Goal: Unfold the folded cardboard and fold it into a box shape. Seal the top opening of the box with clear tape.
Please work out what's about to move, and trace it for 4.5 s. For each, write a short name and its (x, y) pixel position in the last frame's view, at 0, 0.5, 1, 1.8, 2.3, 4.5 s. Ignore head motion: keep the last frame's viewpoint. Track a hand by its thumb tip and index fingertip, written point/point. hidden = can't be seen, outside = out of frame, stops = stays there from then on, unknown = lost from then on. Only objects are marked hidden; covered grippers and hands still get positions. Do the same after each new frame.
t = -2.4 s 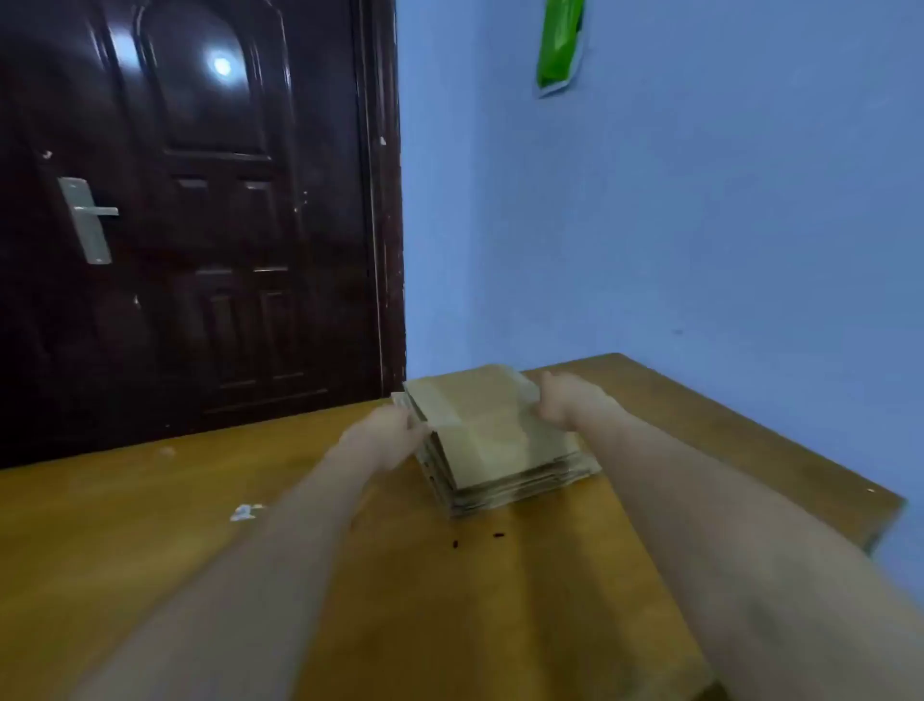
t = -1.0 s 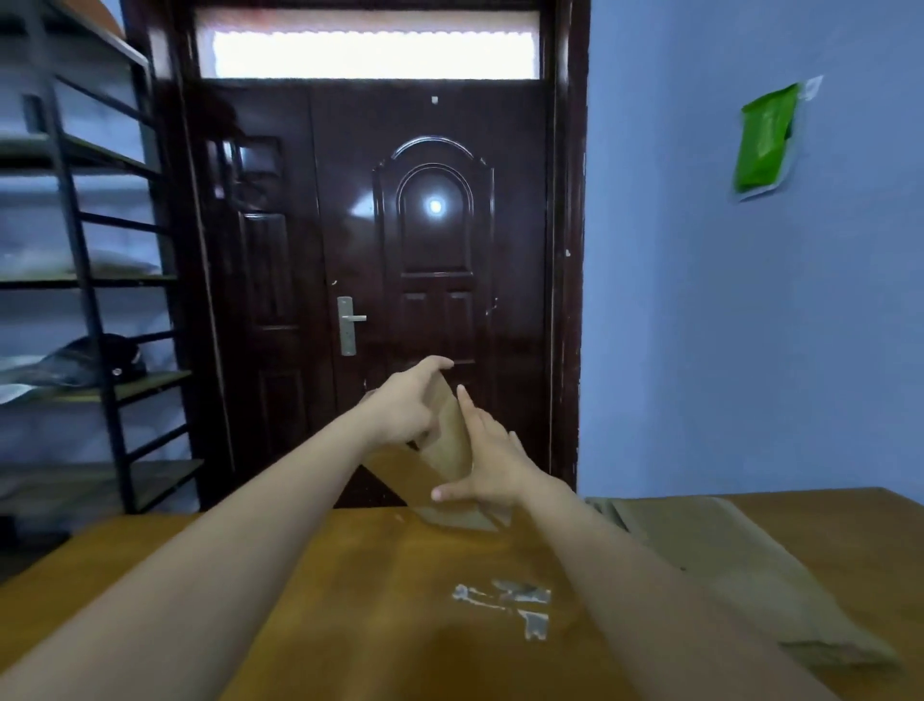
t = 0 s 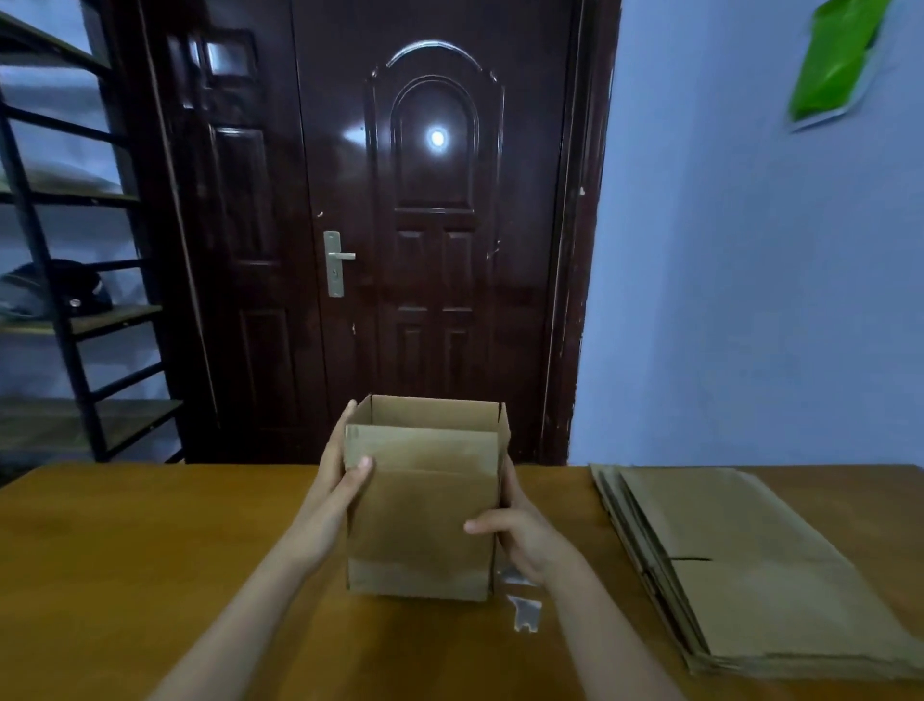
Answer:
brown cardboard box: (424, 503) (394, 495) (385, 502) (388, 513) (395, 547) (370, 611)
left hand: (375, 456)/(355, 397) (363, 480)/(373, 437) (373, 458)/(377, 444) (364, 457)/(379, 458) (364, 455)/(365, 446) (384, 632)/(387, 672)
right hand: (459, 539)/(478, 446) (429, 497)/(457, 434) (449, 459)/(454, 435) (460, 462)/(452, 463) (471, 461)/(460, 466) outside/(415, 533)

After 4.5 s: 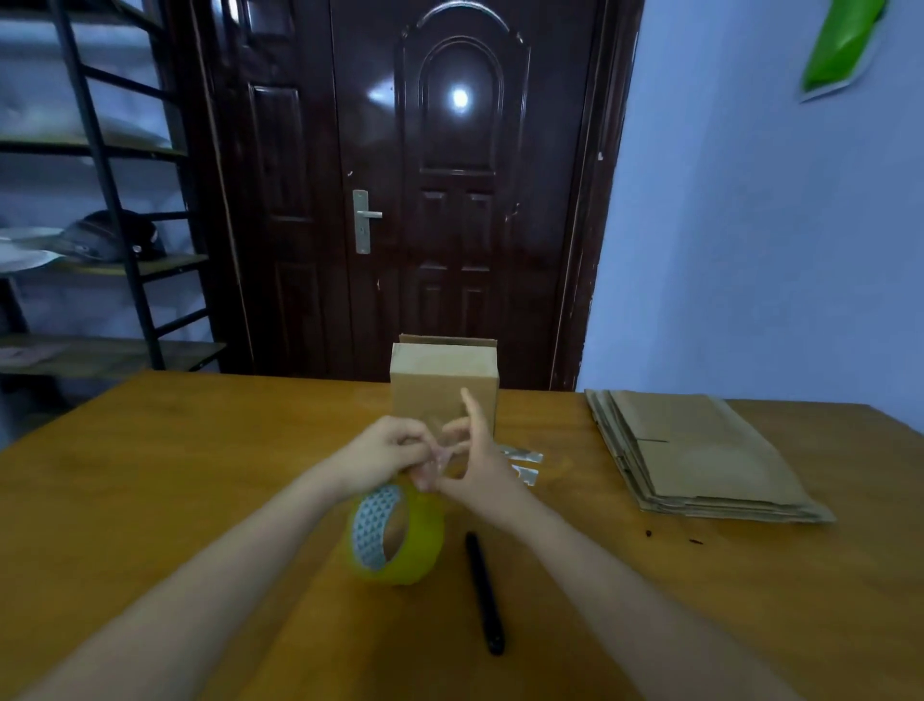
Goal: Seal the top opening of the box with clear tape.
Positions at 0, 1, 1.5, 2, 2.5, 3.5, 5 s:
yellowish roll of clear tape: (396, 533) (446, 428) (527, 361) (486, 340) (523, 318) (588, 342) (590, 344)
left hand: (434, 443)/(438, 456) (396, 349)/(405, 354) (416, 346)/(423, 339) (447, 239)/(444, 246) (431, 251)/(422, 259) (388, 269)/(388, 273) (412, 305)/(413, 307)
right hand: (413, 483)/(452, 395) (453, 396)/(433, 412) (503, 339)/(504, 353) (521, 311)/(492, 332) (542, 290)/(523, 305) (551, 300)/(578, 322) (563, 303)/(588, 321)

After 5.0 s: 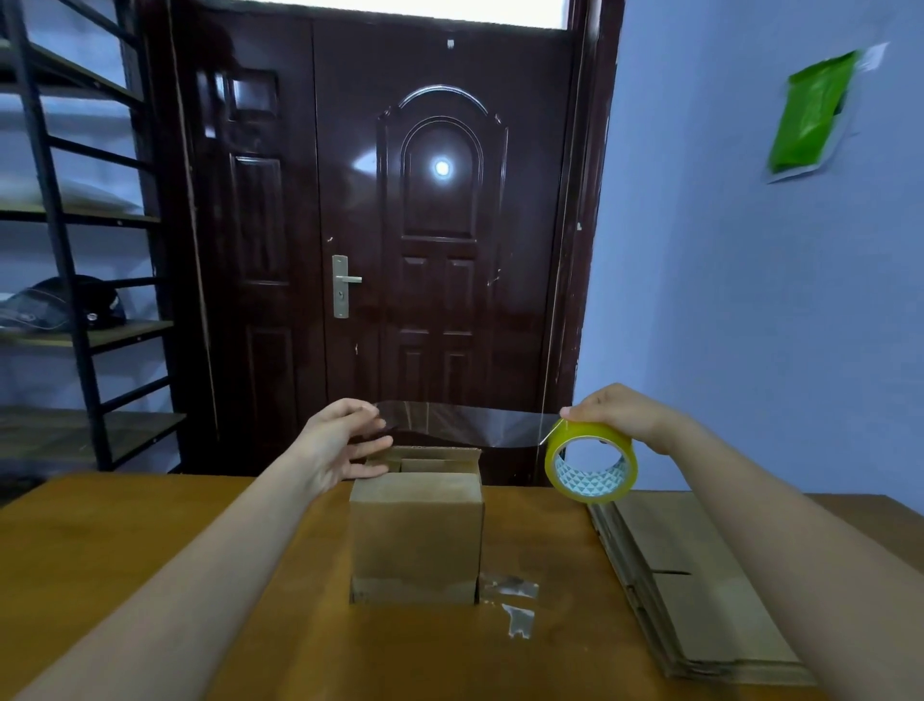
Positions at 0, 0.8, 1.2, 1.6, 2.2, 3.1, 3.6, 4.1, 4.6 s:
yellowish roll of clear tape: (591, 460) (587, 452) (564, 446) (547, 439) (539, 432) (534, 458) (531, 478) (531, 478) (545, 471)
left hand: (379, 412)/(380, 415) (372, 421)/(376, 431) (357, 440)/(363, 444) (360, 437)/(351, 438) (352, 439)/(342, 437) (344, 436)/(344, 443) (350, 439)/(353, 443) (348, 432)/(347, 430) (358, 440)/(359, 437)
right hand: (556, 408)/(587, 431) (556, 399)/(580, 424) (533, 393)/(545, 417) (518, 387)/(527, 408) (514, 379)/(526, 401) (513, 408)/(524, 428) (504, 434)/(529, 449) (498, 432)/(524, 451) (518, 427)/(548, 443)

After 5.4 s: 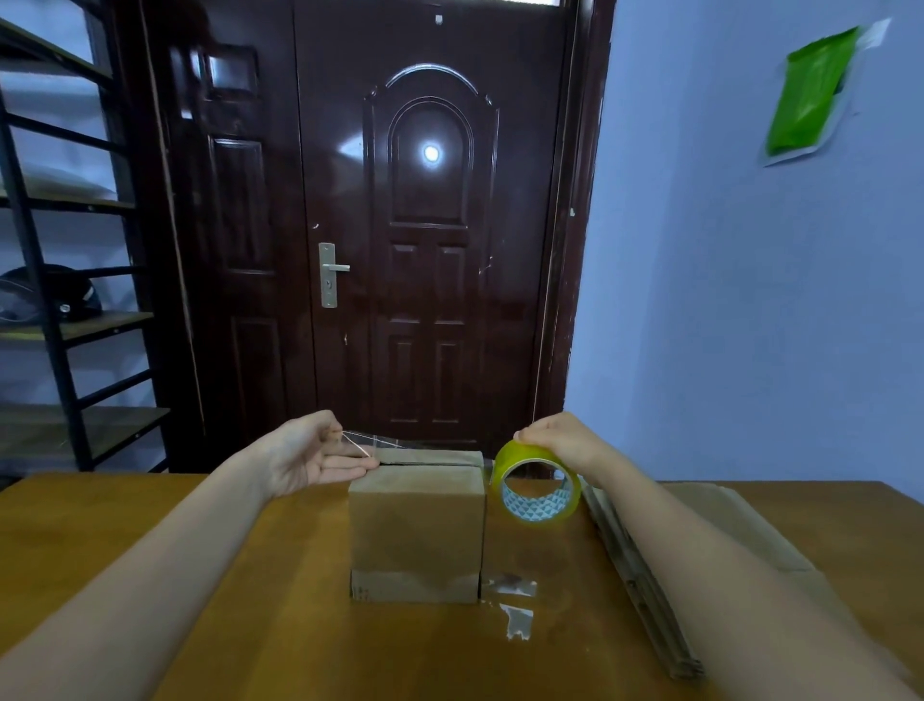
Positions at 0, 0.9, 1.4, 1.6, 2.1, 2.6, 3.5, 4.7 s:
yellowish roll of clear tape: (536, 483) (529, 494) (527, 496) (529, 497) (528, 499) (527, 499) (522, 499) (535, 537)
left hand: (347, 434)/(350, 437) (348, 435)/(357, 441) (344, 430)/(344, 443) (342, 445)/(341, 456) (356, 476)/(365, 491) (348, 503)/(350, 509) (453, 484)/(423, 442) (499, 519)/(493, 461)
right hand: (510, 431)/(521, 456) (509, 441)/(526, 465) (508, 442)/(531, 467) (508, 441)/(530, 467) (509, 445)/(533, 469) (509, 444)/(532, 470) (518, 451)/(509, 464) (534, 480)/(538, 511)

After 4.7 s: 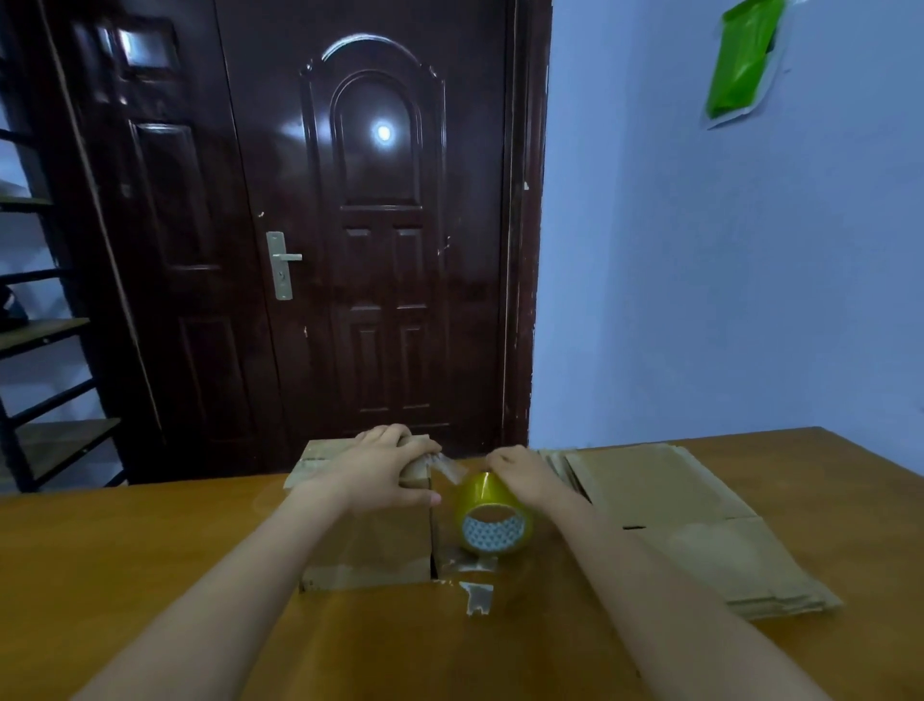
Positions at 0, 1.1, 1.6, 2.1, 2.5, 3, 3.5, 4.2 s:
black pen-shaped cutter: hidden outside outside outside (516, 510) (483, 452) (500, 461) (486, 470)
left hand: (448, 499)/(443, 442) (442, 494)/(439, 472) (440, 499)/(436, 476) (440, 498)/(438, 475) (441, 496)/(441, 464) (440, 499)/(443, 447) stops
right hand: (488, 457)/(494, 487) (493, 444)/(489, 466) (419, 622)/(460, 654) outside (498, 483)/(502, 477) (477, 456)/(475, 421) (472, 459)/(471, 460) (460, 466)/(458, 465)

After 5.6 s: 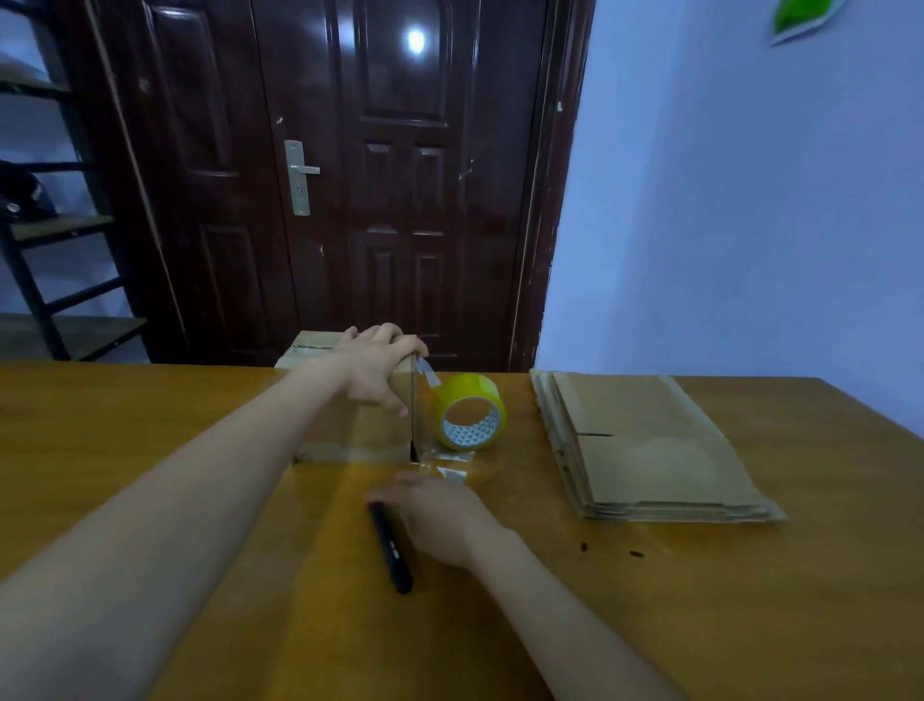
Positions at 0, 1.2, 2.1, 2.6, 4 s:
yellowish roll of clear tape: (468, 412) (470, 407) (458, 446) (320, 545) (318, 543)
left hand: (407, 413)/(425, 351) (405, 412)/(425, 366) (409, 397)/(433, 327) (326, 307)/(312, 296) (317, 344)/(315, 358)
right hand: (413, 502)/(369, 481) (445, 375)/(444, 386) (454, 389)/(442, 397) (249, 502)/(267, 517) (406, 333)/(422, 350)

